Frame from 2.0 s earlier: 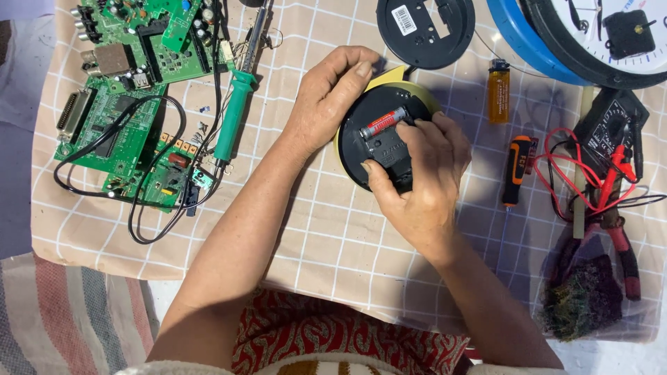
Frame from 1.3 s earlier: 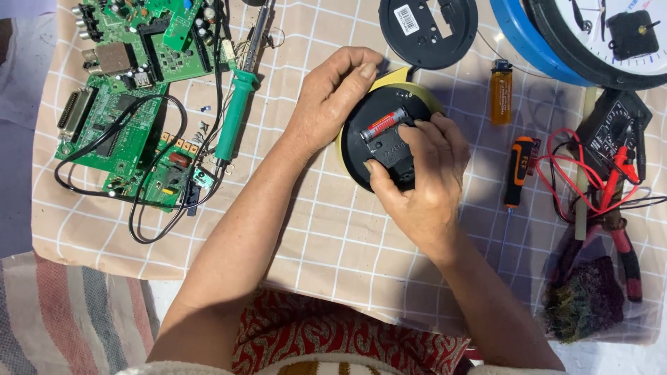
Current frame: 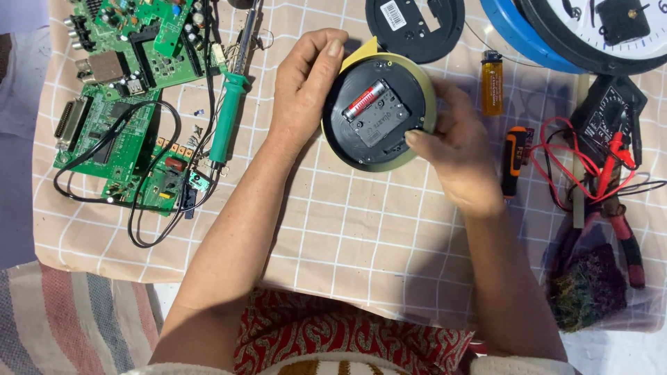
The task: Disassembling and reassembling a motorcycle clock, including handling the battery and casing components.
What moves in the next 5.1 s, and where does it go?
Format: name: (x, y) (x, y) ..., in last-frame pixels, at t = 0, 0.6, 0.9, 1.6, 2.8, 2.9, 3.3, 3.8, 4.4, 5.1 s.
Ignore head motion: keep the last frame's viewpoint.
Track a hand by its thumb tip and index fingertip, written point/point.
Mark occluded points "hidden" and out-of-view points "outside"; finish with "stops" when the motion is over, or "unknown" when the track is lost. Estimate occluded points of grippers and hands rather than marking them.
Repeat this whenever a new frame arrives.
yellow round clock: (378, 110) (396, 111) (397, 112) (394, 111) (392, 111) (391, 111) (392, 112) (390, 115) (405, 107) (428, 101)
left hand: (337, 50)/(346, 38) (362, 97)/(369, 43) (360, 97)/(371, 44) (361, 91)/(368, 52) (360, 86)/(366, 55) (360, 85)/(367, 54) (375, 90)/(370, 49) (364, 72)/(373, 59) (369, 94)/(390, 74) (412, 205)/(423, 74)
right hand: (414, 143)/(422, 83) (436, 129)/(440, 90) (432, 131)/(440, 90) (442, 110)/(437, 93) (465, 101)/(434, 95) (464, 102)/(432, 97) (466, 103)/(432, 100) (398, 120)/(447, 77) (407, 122)/(453, 100) (423, 121)/(480, 99)

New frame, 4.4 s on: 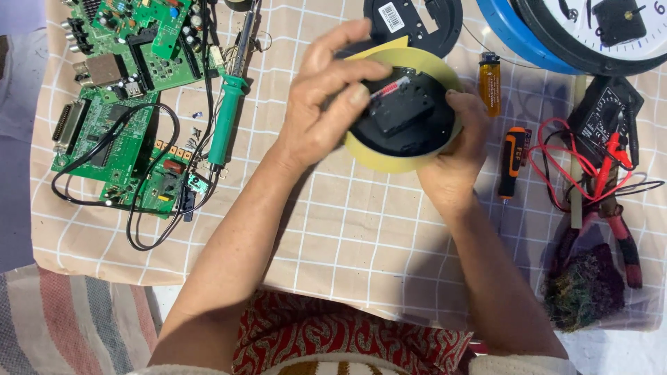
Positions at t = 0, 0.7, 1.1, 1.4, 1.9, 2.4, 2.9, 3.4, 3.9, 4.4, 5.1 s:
yellow round clock: (402, 108) (425, 103) (423, 102) (423, 107) (416, 101) (393, 86) (399, 115) (400, 119) (401, 118) (397, 115) (394, 115)
left hand: (365, 97)/(386, 76) (410, 207)/(419, 75) (393, 149)/(409, 95) (400, 151)/(406, 94) (340, 78)/(355, 47) (344, 67)/(346, 48) (366, 91)/(365, 63) (368, 94)/(368, 69) (355, 105)/(368, 65) (370, 84)/(364, 58) (357, 72)/(358, 51)
right hand: (405, 123)/(450, 101) (421, 122)/(477, 100) (418, 122)/(472, 103) (424, 123)/(482, 94) (419, 129)/(470, 117) (437, 111)/(463, 71) (434, 110)/(435, 82) (433, 122)/(435, 86) (433, 122)/(439, 85) (458, 103)/(440, 90) (461, 104)/(437, 95)

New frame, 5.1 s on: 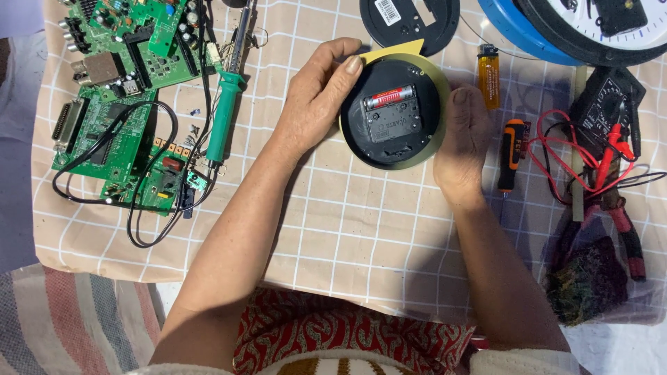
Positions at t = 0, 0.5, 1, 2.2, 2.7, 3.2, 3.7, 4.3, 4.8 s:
yellow round clock: (394, 109) (392, 114) (392, 115) (388, 112) (389, 124) (374, 122) (367, 127) (373, 122) (374, 121)
left hand: (355, 65)/(357, 45) (358, 66)/(364, 59) (343, 54)/(360, 69) (351, 60)/(358, 46) (365, 87)/(376, 53) (345, 75)/(362, 58) (341, 76)/(360, 65) (337, 56)/(355, 45) (348, 82)/(359, 55)
right hand: (461, 97)/(437, 89) (469, 94)/(435, 89) (455, 98)/(439, 89) (463, 99)/(436, 82) (452, 104)/(433, 92) (435, 107)/(430, 84) (389, 135)/(407, 99) (398, 131)/(425, 99) (425, 103)/(429, 76)

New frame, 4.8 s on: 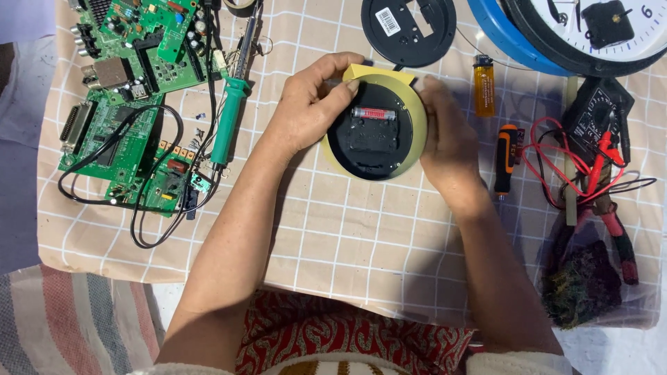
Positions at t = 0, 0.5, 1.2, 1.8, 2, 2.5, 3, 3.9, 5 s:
black round back cover with barcode: (409, 23) (409, 23) (402, 9) (411, 11) (429, 10) (407, 104) (382, 133) (371, 135) (383, 130)
left hand: (350, 88)/(361, 62) (328, 49)/(337, 51) (330, 59)/(334, 56) (342, 59)/(345, 60) (341, 56)/(345, 55) (339, 55)/(341, 58) (344, 63)/(346, 64) (345, 60)/(345, 62) (343, 65)/(350, 80)
right hand: (424, 109)/(428, 83) (434, 102)/(433, 92) (386, 30)/outside (389, 21)/(413, 0) (415, 4)/outside (397, 124)/(400, 93) (377, 149)/(376, 122) (372, 149)/(368, 126) (439, 92)/(428, 90)

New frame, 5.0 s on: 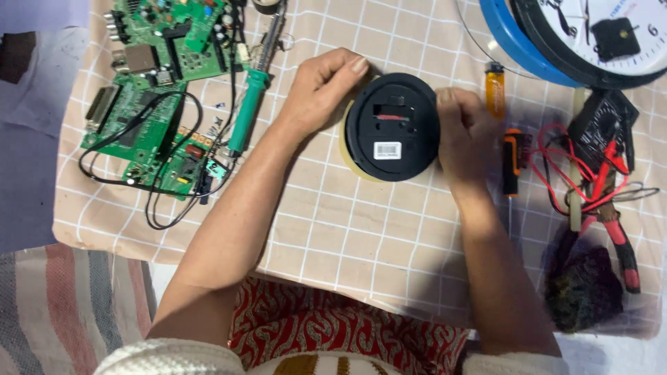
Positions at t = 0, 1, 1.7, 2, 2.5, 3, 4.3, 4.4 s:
yellow round clock: (386, 130) (390, 132) (391, 145) (392, 147) (396, 151) (394, 151) (410, 121) (412, 121)
black round back cover with barcode: (394, 127) (399, 132) (397, 143) (398, 145) (399, 149) (395, 150) (416, 122) (418, 122)
left hand: (363, 67)/(366, 82) (358, 81)/(361, 62) (377, 101)/(376, 97) (376, 114)/(367, 101) (375, 118)/(368, 104) (367, 110)/(363, 103) (364, 107)/(359, 68) (364, 106)/(358, 65)
right hand: (445, 98)/(435, 96) (431, 103)/(429, 88) (425, 111)/(426, 101) (428, 110)/(430, 104) (421, 116)/(425, 111) (436, 111)/(427, 110) (444, 119)/(453, 91) (441, 124)/(451, 91)

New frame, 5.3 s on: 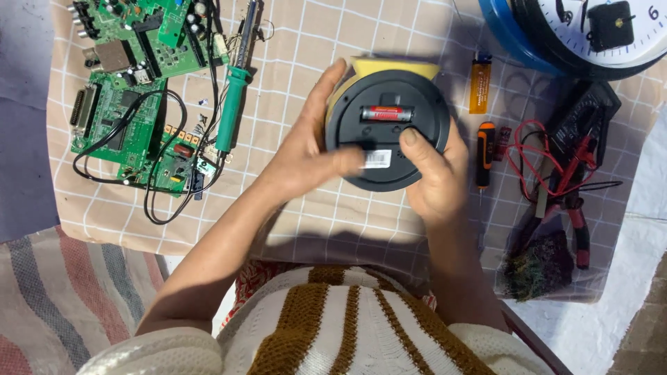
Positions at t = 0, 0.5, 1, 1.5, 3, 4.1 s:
yellow round clock: (388, 125) (391, 126) (406, 105) (393, 74) (398, 14) (403, 17)
left hand: (366, 167)/(342, 60) (374, 138)/(368, 120) (381, 110)/(367, 103) (368, 107)/(355, 27) (379, 58)/outside (383, 63)/outside
right hand: (406, 139)/(411, 105) (447, 117)/(421, 91) (445, 124)/(454, 88) (417, 114)/(432, 68) (402, 65)/(455, 1) (401, 73)/outside

